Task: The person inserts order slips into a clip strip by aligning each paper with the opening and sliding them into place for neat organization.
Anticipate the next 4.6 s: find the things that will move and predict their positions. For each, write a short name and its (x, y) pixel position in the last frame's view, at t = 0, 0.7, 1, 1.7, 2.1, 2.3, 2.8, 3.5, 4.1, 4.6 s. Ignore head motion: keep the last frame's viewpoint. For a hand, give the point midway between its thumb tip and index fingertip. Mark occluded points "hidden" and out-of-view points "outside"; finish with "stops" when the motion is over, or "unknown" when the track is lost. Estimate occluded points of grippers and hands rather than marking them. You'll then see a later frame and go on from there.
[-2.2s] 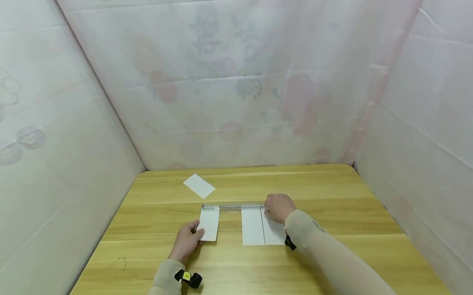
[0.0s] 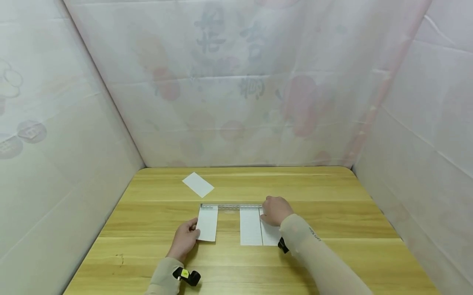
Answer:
white paper order slip: (207, 223) (208, 222) (208, 222) (211, 222) (212, 222) (214, 222) (215, 223) stops
left hand: (204, 226) (204, 225) (204, 226) (207, 226) (209, 225) (211, 225) (211, 224) (212, 224) stops
right hand: (272, 218) (272, 218) (272, 218) (272, 218) (272, 217) (273, 217) (273, 214) (275, 205) (276, 207) (280, 207)

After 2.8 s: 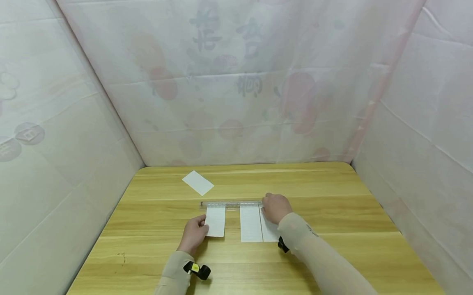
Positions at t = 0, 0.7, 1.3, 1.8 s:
right hand: (273, 211) (275, 202) (276, 203) (280, 204)

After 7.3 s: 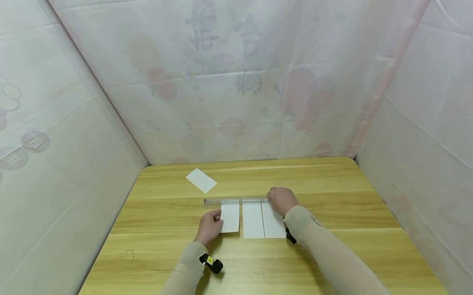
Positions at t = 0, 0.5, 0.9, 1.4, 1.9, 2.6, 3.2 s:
left hand: (228, 217) (229, 217) (230, 218) (230, 218) (230, 218) (240, 225) (240, 225)

